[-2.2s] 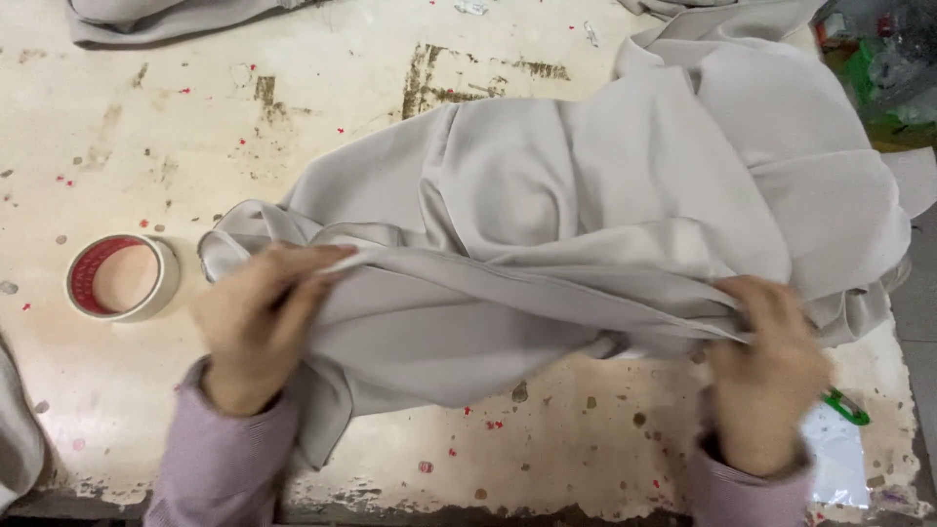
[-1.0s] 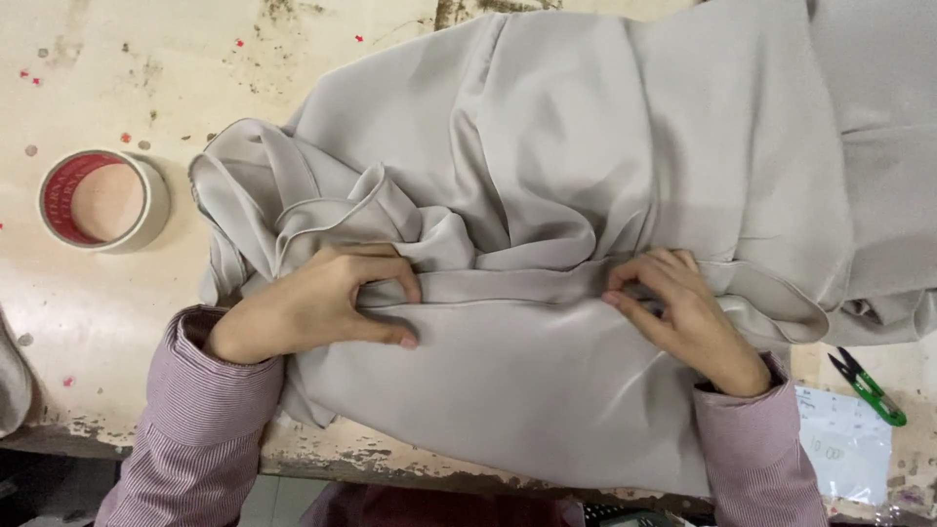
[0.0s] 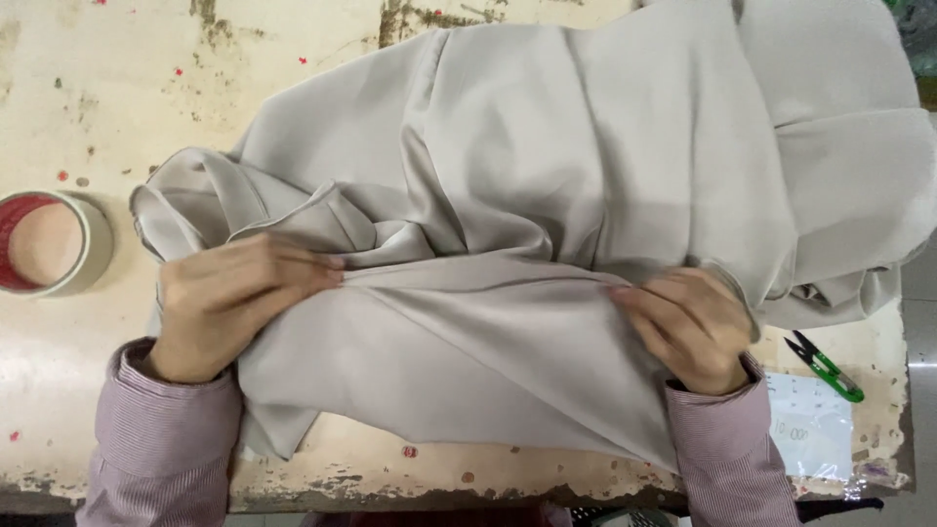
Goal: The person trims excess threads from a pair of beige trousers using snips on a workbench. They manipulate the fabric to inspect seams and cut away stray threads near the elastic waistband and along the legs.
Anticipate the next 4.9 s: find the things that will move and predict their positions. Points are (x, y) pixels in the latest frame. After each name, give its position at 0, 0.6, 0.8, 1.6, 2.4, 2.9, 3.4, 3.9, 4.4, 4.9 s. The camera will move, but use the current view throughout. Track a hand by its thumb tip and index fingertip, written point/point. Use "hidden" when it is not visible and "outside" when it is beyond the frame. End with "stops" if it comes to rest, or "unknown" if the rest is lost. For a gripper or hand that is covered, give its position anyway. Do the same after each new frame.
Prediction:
beige trousers with elastic waistband: (483, 249) (522, 249) (527, 257) (541, 259) (518, 306) (508, 258) (526, 209) (464, 231) (461, 258) (461, 232)
left hand: (324, 287)/(337, 277) (518, 346)/(524, 343) (470, 307)/(477, 319) (402, 291)/(440, 316) (410, 398)/(436, 350) (290, 97)/(274, 108) (246, 155)/(193, 146) (270, 270)/(209, 196) (267, 373)/(223, 307) (390, 191)/(389, 133)
right hand: (620, 298)/(631, 285) (589, 354)/(590, 321) (653, 352)/(646, 328) (817, 345)/(818, 353) outside (850, 211)/(829, 196) (792, 77)/outside (643, 238)/(669, 184) (645, 322)/(658, 269) (521, 194)/(538, 142)

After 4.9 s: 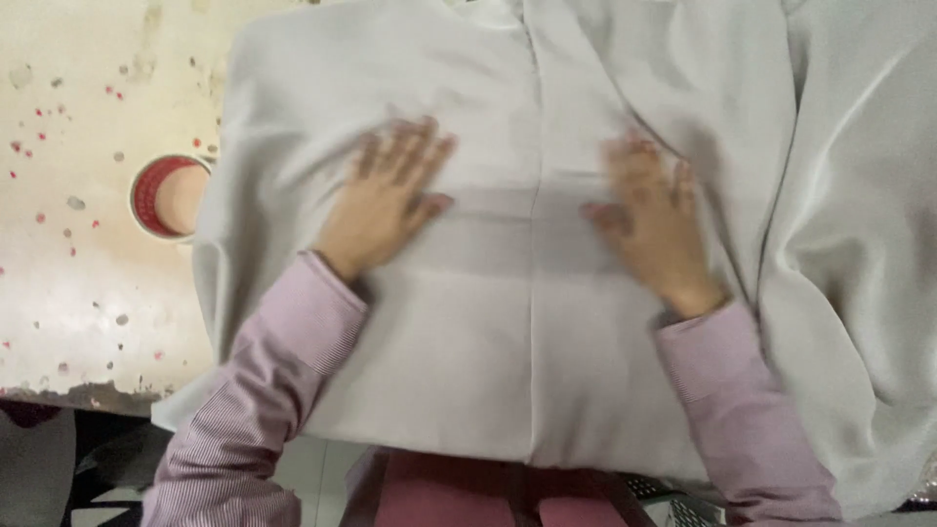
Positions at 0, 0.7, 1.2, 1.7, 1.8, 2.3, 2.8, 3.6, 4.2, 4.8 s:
beige trousers with elastic waistband: (520, 242) (521, 234) (529, 222) (537, 210) (540, 237) (529, 236) (529, 246) (516, 268) (508, 292) (535, 299)
left hand: (451, 198)/(453, 139) (256, 128)/(219, 140) unknown
right hand: (586, 206)/(608, 150) (841, 143)/(859, 143) unknown

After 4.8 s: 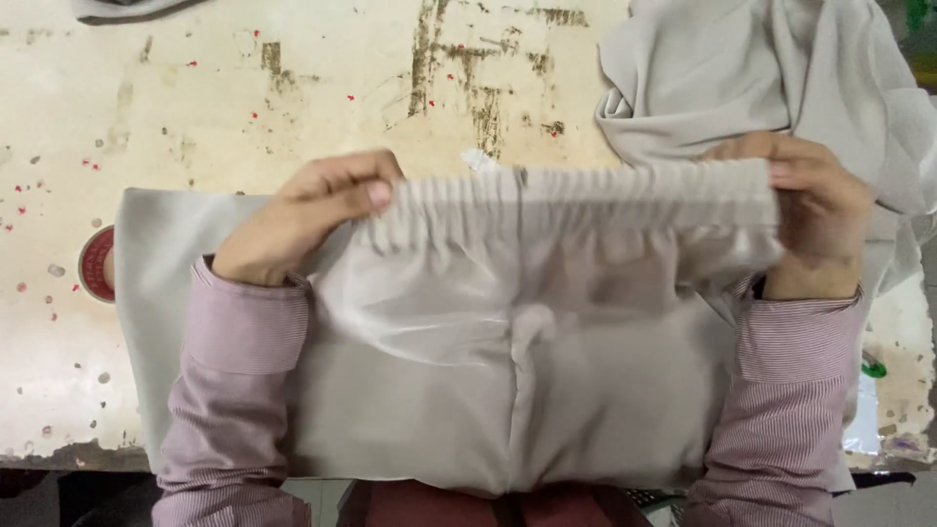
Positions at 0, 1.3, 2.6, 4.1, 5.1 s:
beige trousers with elastic waistband: (505, 329) (496, 349) (517, 330) (500, 353) (491, 327)
left hand: (390, 194)/(397, 210) (315, 182)/(299, 214) (350, 230)/(324, 219) (385, 235)/(400, 236) (326, 213)/(338, 196)
right hand: (773, 170)/(734, 174) (719, 209)/(746, 233) (699, 253)/(718, 229) (728, 203)/(716, 214) (705, 197)/(692, 212)

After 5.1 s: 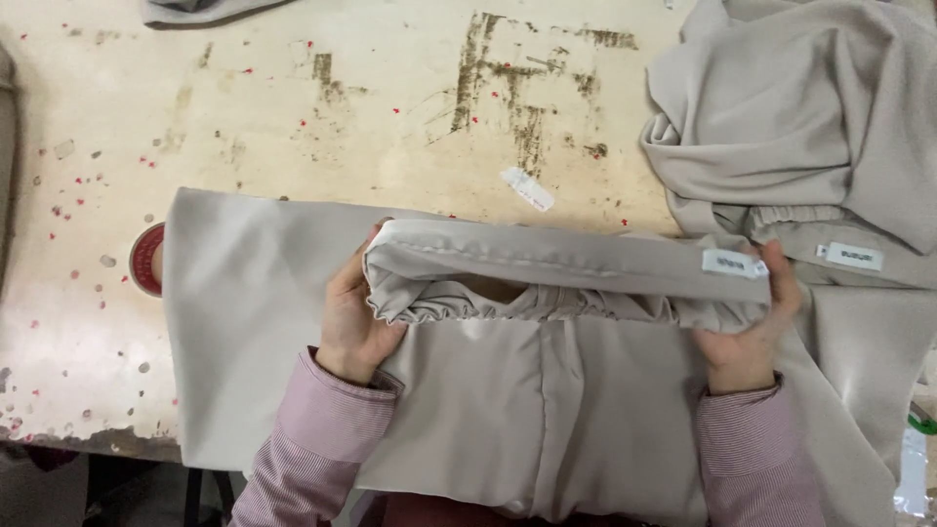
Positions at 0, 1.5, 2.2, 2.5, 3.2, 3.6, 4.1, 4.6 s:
beige trousers with elastic waistband: (534, 366) (557, 378) (558, 394) (571, 366) (554, 374) (555, 376) (548, 376) (532, 375)
left hand: (377, 239)/(391, 222) (377, 229)/(396, 227) (337, 287)/(361, 219) (416, 181)/(393, 161) (557, 278)/(548, 261) (566, 268)/(562, 273) (576, 260)/(574, 268) (553, 254)/(543, 254)
right hand: (770, 247)/(754, 261) (786, 250)/(741, 231) (908, 320)/(864, 269) (869, 214)/(905, 202) (573, 284)/(573, 269) (574, 271)/(578, 268) (565, 283)/(570, 277) (559, 487)/(538, 482)

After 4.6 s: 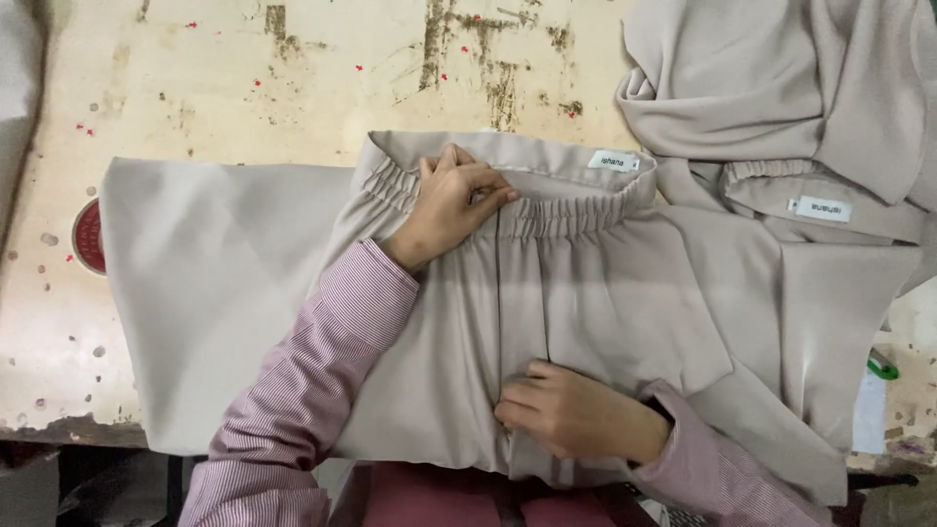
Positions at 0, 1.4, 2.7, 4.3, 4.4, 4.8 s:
beige trousers with elastic waistband: (498, 315) (514, 333) (513, 209) (539, 106) (529, 133) (502, 204)
left hand: (516, 194)/(506, 197) (519, 440)/(514, 435) (331, 91)/(351, 70) (309, 256)/(291, 260) (336, 321)/(343, 314) (339, 433)/(341, 428)
right hand: (526, 418)/(505, 415) (531, 188)/(532, 196) unknown

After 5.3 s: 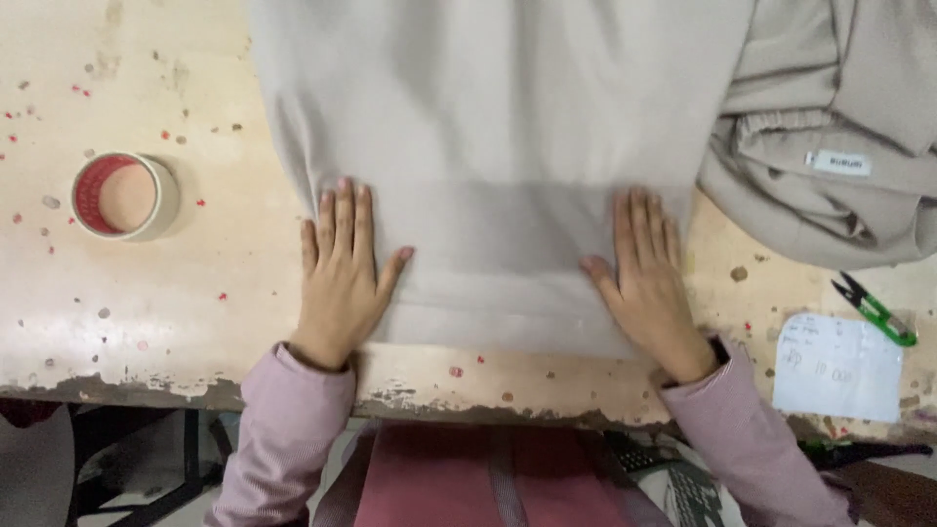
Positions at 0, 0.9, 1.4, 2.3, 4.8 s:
beige trousers with elastic waistband: (498, 168) (494, 195) (513, 200) (480, 192) (496, 201)
left hand: (410, 249)/(364, 185) (283, 126)/(259, 153) (168, 149)/(138, 130) (185, 134)/(158, 135) (109, 197)/(94, 165)
right hand: (587, 259)/(628, 189) (703, 140)/(723, 137) (854, 196)/(869, 201) (771, 144)/(780, 140) unknown

